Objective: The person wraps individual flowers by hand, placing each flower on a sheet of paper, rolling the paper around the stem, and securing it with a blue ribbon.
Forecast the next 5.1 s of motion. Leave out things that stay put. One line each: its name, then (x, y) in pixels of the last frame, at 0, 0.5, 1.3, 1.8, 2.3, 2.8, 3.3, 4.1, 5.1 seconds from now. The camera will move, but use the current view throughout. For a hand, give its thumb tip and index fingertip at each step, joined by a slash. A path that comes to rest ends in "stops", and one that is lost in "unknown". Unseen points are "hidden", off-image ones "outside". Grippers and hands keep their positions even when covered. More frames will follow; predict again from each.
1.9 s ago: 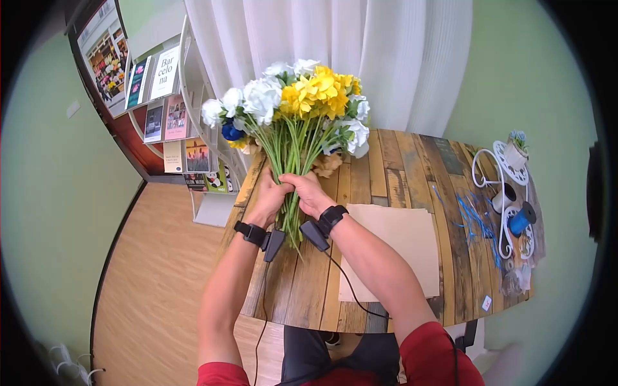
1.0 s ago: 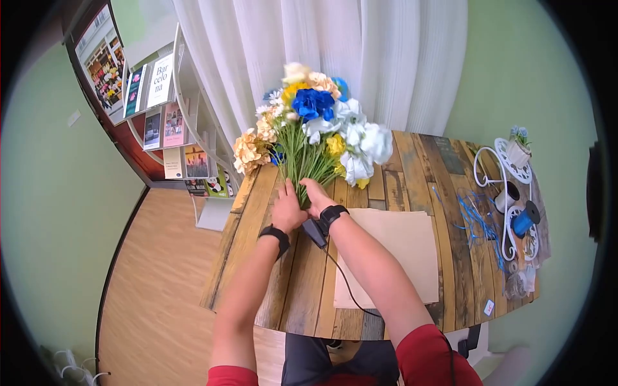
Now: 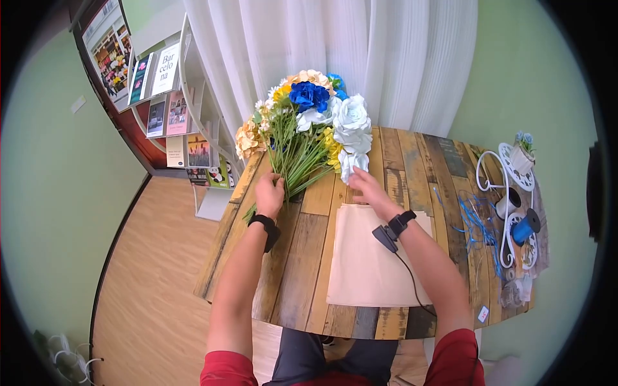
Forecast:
yellow sunflower with long stem: hidden hidden (313, 75) (423, 220) (415, 230) (417, 235) (429, 234) (422, 236) (406, 235)
beige wrapping sheet with patterned back: (372, 259) (372, 259) (372, 259) (372, 259) (372, 259) (372, 259) (372, 259) (372, 259) (392, 262)
left hand: (282, 179)/(277, 175) (283, 174)/(278, 173) (341, 151)/(340, 155) (414, 268)/(406, 270) (402, 275)/(390, 276) (395, 279)/(395, 272) (414, 283)/(415, 272) (400, 280)/(405, 269) (391, 279)/(395, 271)
right hand: (349, 180)/(353, 170) (357, 174)/(356, 168) (418, 282)/(419, 251) (421, 291)/(423, 259) (422, 294)/(425, 261) (421, 294)/(425, 261) (424, 288)/(428, 257) (420, 284)/(426, 256) (432, 271)/(438, 260)

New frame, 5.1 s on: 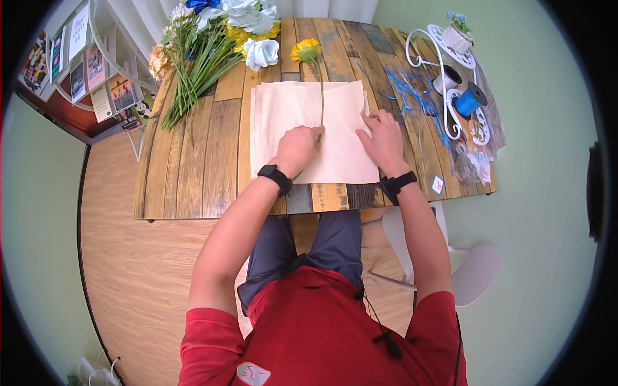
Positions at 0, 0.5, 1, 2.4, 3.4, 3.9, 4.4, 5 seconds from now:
yellow sunflower with long stem: (322, 95) (322, 94) (308, 60) (312, 62) (353, 100) (355, 99) (354, 99) (332, 62)
beige wrapping sheet with patterned back: (317, 131) (316, 128) (298, 125) (297, 134) (319, 128) (322, 129) (320, 129) (312, 128)
left hand: (316, 144)/(319, 135) (316, 146)/(321, 131) (314, 139)/(313, 133) (297, 159)/(294, 137) (346, 158)/(341, 152) (352, 161)/(351, 153) (350, 162)/(350, 152) (343, 153)/(337, 163)
right hand: (361, 131)/(366, 119) (345, 109)/(349, 118) (316, 119)/(313, 120) (321, 124)/(318, 113) (369, 127)/(359, 129) (371, 117)/(360, 119) (356, 124)/(352, 119) (349, 142)/(344, 129)

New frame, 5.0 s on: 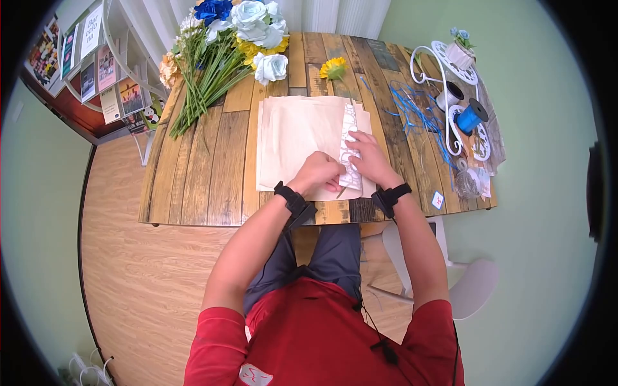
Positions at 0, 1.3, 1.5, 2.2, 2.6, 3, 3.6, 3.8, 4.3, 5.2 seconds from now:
yellow sunflower with long stem: (338, 79) (338, 78) (341, 78) (344, 78) (341, 79) (341, 79) (341, 79) (344, 117) stops
beige wrapping sheet with patterned back: (317, 143) (352, 134) (374, 148) (369, 149) (368, 153) (336, 155) (303, 149) (302, 151) (298, 154) (291, 150)
left hand: (346, 167)/(340, 177) (351, 151)/(352, 149) (381, 183)/(380, 180) (378, 184)/(378, 177) (377, 191)/(376, 183) (320, 162)/(320, 155) (306, 164)/(298, 156) (320, 180)/(312, 177) (338, 186)/(330, 186) (334, 201)/(335, 169)
right hand: (352, 158)/(347, 144) (350, 158)/(345, 146) (356, 150)/(349, 144) (366, 141)/(357, 137) (387, 124)/(371, 129) (373, 127)/(362, 127) (347, 132)/(349, 137) (352, 131)/(349, 139) (354, 130)/(344, 132) (344, 138)/(342, 139)

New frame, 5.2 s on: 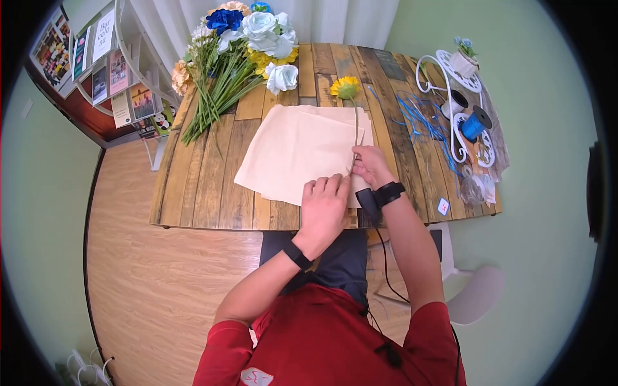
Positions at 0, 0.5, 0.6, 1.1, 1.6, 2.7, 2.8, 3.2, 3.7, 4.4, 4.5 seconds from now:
yellow sunflower with long stem: (356, 128) (353, 133) (355, 133) (361, 139) (383, 143) (387, 146) (386, 145) (384, 145) (381, 144) (343, 131) (340, 128)
beige wrapping sheet with patterned back: (301, 157) (292, 149) (293, 147) (291, 144) (294, 145) (296, 143) (296, 143) (297, 145) (296, 144) (301, 140) (302, 140)
left hand: (343, 207)/(344, 176) (311, 196)/(318, 178) (307, 196)/(317, 183) (287, 187)/(289, 184) (278, 188)/(279, 185) (278, 188)/(281, 182) (278, 192)/(282, 186) (275, 187)/(275, 185) (275, 185)/(273, 181) (308, 190)/(303, 184) (318, 190)/(311, 183)
right hand: (352, 147)/(350, 148) (338, 154)/(334, 155) (339, 153)/(335, 155) (348, 164)/(353, 149) (342, 166)/(345, 167) (342, 167)/(345, 163) (342, 166)/(345, 161) (339, 179)/(338, 174) (338, 165)/(339, 165) (358, 150)/(361, 157) (357, 149)/(360, 158)

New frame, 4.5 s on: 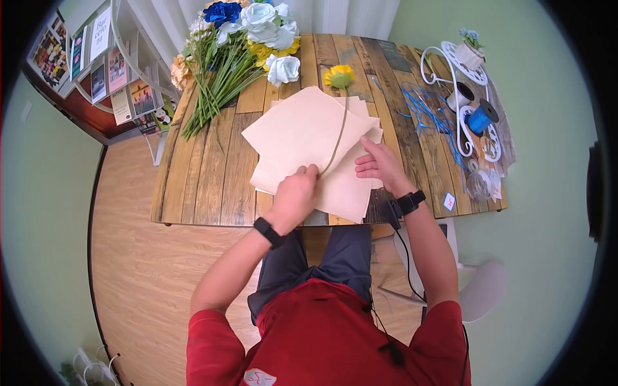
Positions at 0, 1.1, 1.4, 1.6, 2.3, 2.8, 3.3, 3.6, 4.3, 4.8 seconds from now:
bunch of mixed artificial flowers: (230, 58) (230, 58) (228, 52) (230, 52) (230, 54) (237, 56) stops
yellow sunflower with long stem: (344, 121) (363, 106) stops
beige wrapping sheet with patterned back: (305, 133) (327, 149) (324, 142) stops
left hand: (322, 185)/(315, 178) (265, 118)/(254, 106) (220, 89)/(201, 94) (215, 99)/(200, 91) (226, 100)/(212, 92) (224, 100)/(212, 96) (227, 99)/(208, 98) (228, 99)/(208, 98) (229, 96)/(209, 97) (215, 91)/(207, 94)
right hand: (361, 142)/(364, 151) (383, 118)/(396, 104) (276, 101)/(280, 100) (241, 100)/(246, 103) (238, 79)/(247, 73) (256, 85)/(265, 80) (251, 69)/(252, 73) (257, 71)/(258, 75) (261, 78)/(260, 80) (249, 83)/(259, 93)

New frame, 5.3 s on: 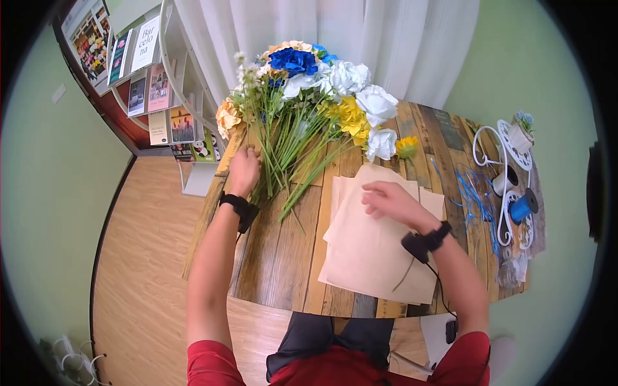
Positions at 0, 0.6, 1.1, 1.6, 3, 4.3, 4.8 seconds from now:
yellow sunflower with long stem: (417, 186) (420, 200) (422, 199) (423, 198) (425, 206) (429, 210) (429, 210)
white daisy sprig: (249, 106) (254, 100) (257, 111) (255, 119) (320, 75) (420, 207) (420, 207)
left hand: (252, 148)/(253, 151) (257, 146)/(257, 141) (266, 143)/(256, 148) (260, 152)/(258, 155) (337, 140)/(343, 145) (322, 153)/(328, 149) (394, 187)/(384, 187)
right hand: (365, 196)/(363, 194) (424, 225)/(417, 218) (429, 221)/(419, 216) (429, 221)/(420, 215) (428, 221)/(421, 218) (430, 242)/(436, 219) (431, 244)/(435, 220)

